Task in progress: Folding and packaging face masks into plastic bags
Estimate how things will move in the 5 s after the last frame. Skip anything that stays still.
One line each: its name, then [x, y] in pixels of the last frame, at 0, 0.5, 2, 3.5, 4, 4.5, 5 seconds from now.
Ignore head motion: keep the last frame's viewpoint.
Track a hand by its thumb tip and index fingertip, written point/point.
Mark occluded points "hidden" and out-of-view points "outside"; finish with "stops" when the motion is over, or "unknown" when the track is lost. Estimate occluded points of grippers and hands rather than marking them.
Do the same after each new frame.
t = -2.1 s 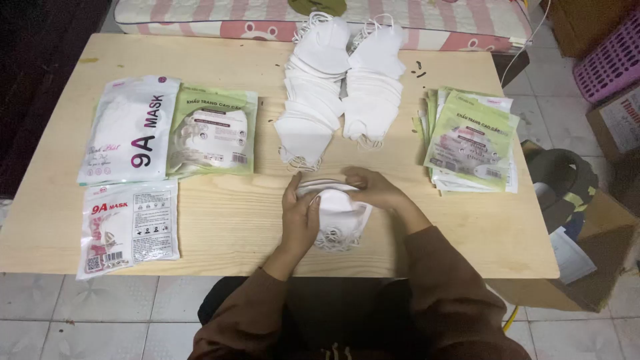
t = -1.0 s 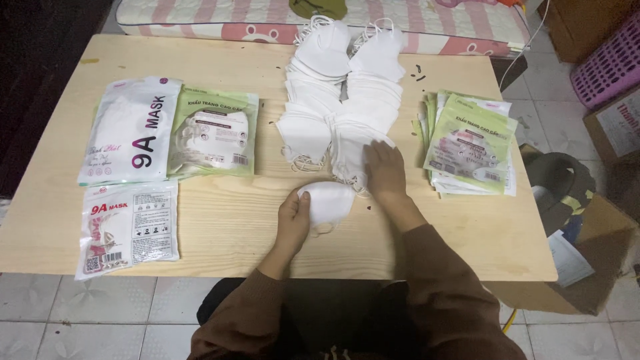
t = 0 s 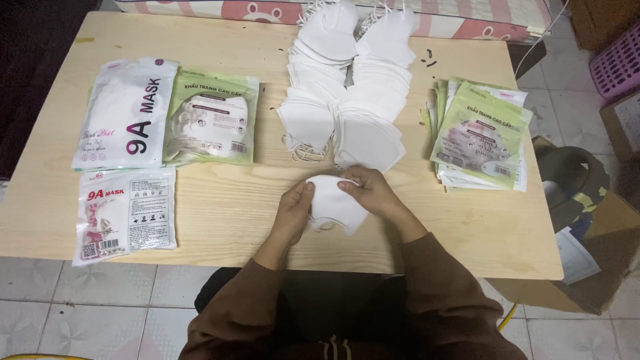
stack of white face masks: [335, 204] [333, 200] [328, 197] [325, 198] [327, 198] [324, 196] [322, 193]
left hand: [308, 184]/[320, 181] [309, 183]/[318, 179] [305, 181]/[312, 175] [304, 180]/[310, 174] [305, 181]/[312, 174] [301, 179]/[308, 175] [292, 172]/[301, 166]
right hand: [340, 183]/[338, 179] [373, 159]/[387, 139] [371, 151]/[386, 135] [336, 183]/[342, 178] [371, 161]/[392, 133] [386, 147]/[393, 139] [349, 176]/[352, 169]

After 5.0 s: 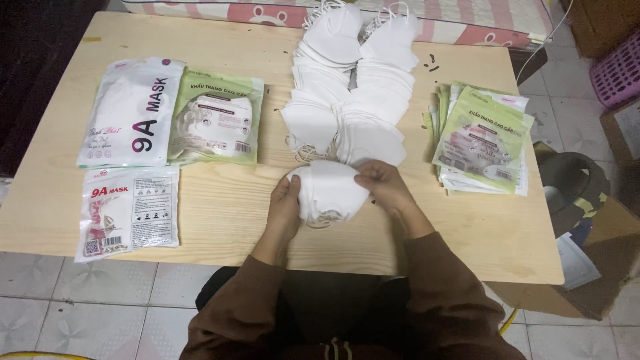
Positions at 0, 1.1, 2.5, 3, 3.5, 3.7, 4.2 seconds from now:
left hand: [296, 173]/[305, 167] [304, 175]/[312, 169] stops
right hand: [353, 177]/[355, 170] [348, 181]/[348, 175] [351, 176]/[353, 171] [374, 156]/[388, 140] [382, 160]/[394, 141] [391, 151]/[394, 146] [351, 179]/[353, 175]

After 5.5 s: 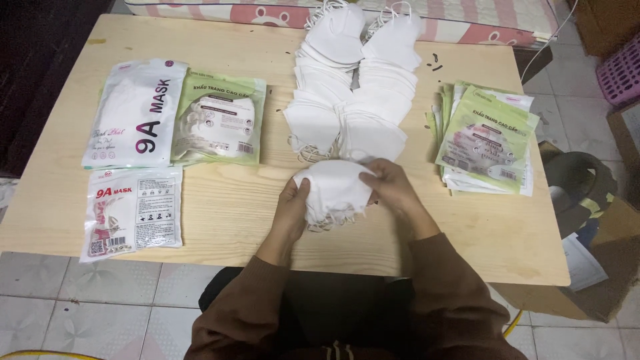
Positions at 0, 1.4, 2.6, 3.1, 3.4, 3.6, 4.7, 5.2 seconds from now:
stack of white face masks: [332, 192] [335, 191] [332, 193] [330, 190] [330, 191] [331, 193] [341, 189] [322, 203]
left hand: [308, 178]/[310, 170] [311, 179]/[311, 172] [300, 176]/[317, 176] [298, 178]/[311, 169] [296, 181]/[307, 168] [301, 180]/[315, 169] [335, 188]/[320, 166] [301, 177]/[313, 181]
right hand: [360, 172]/[362, 167] [370, 164]/[373, 155] [331, 221]/[341, 186] [335, 205]/[338, 191] [331, 205]/[337, 196] [333, 208]/[339, 197] [351, 191]/[358, 176] [317, 224]/[324, 207]

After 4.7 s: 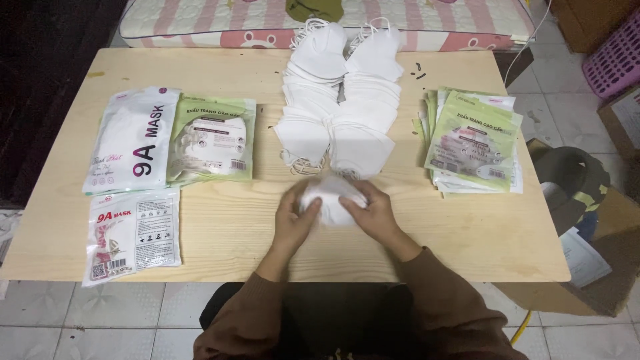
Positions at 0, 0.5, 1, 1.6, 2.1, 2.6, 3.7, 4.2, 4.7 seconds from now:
stack of white face masks: [331, 199] [314, 214] [309, 220] [314, 220] stops
left hand: [325, 198]/[310, 178] [293, 190]/[306, 193] [292, 187]/[307, 205] [296, 186]/[313, 201] [299, 185]/[319, 196] [299, 188]/[312, 202] [300, 183]/[319, 193] stops
right hand: [342, 200]/[348, 185] [310, 234]/[317, 217] [325, 220]/[320, 210] [321, 222]/[314, 211] [326, 223]/[326, 200] [324, 225]/[321, 215] [326, 218]/[322, 191] [330, 214]/[316, 205] [328, 220]/[321, 201]

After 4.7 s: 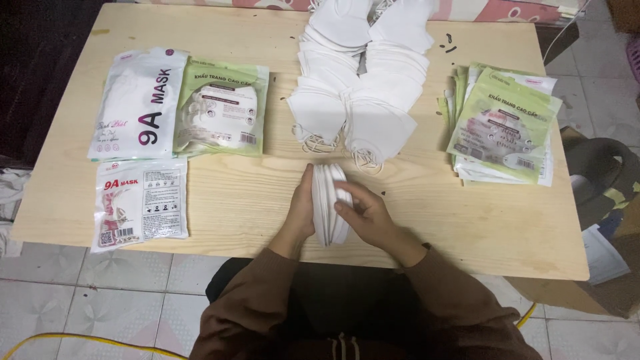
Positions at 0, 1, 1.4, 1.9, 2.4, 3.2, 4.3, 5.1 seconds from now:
stack of white face masks: [329, 204] [332, 205] [333, 204] [333, 205] [333, 205] [334, 203] [334, 203] [356, 178]
left hand: [312, 165]/[331, 176] [314, 166]/[331, 176] [314, 166]/[330, 175] [314, 166]/[330, 176] [315, 165]/[333, 175] [314, 163]/[333, 173] [314, 164]/[331, 172] [336, 184]/[343, 184]
right hand: [340, 206]/[334, 184] [333, 210]/[332, 186] [337, 206]/[334, 185] [341, 201]/[332, 186] [340, 203]/[334, 186] [342, 199]/[335, 181] [337, 205]/[333, 185] [375, 176]/[388, 154]

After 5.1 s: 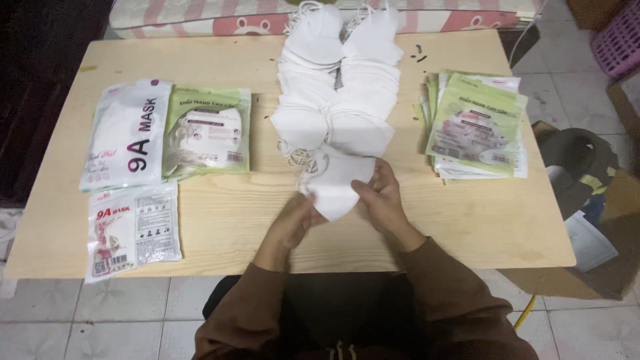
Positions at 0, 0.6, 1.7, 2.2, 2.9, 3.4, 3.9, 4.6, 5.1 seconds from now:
stack of white face masks: [337, 183] [336, 189] [226, 175] [289, 214] [369, 195] [341, 216] [334, 219] [315, 227] [307, 230]
green plastic mask bag: [478, 122] [478, 122] [394, 230] [320, 240] [292, 219] [294, 226] [285, 220] [297, 229] [318, 232]
left hand: [317, 190]/[326, 190] [323, 207]/[325, 186] [247, 192]/[239, 176] [287, 232]/[289, 234] [330, 228]/[324, 203] [332, 227]/[322, 209] [308, 217]/[297, 203] [331, 228]/[330, 200] [356, 237]/[356, 210]
right hand: [354, 179]/[365, 158] [346, 202]/[352, 190] [372, 169]/[368, 144] [342, 203]/[316, 182] [372, 204]/[373, 183] [341, 223]/[337, 205] [336, 221]/[335, 212] [325, 240]/[321, 229] [331, 235]/[326, 229]

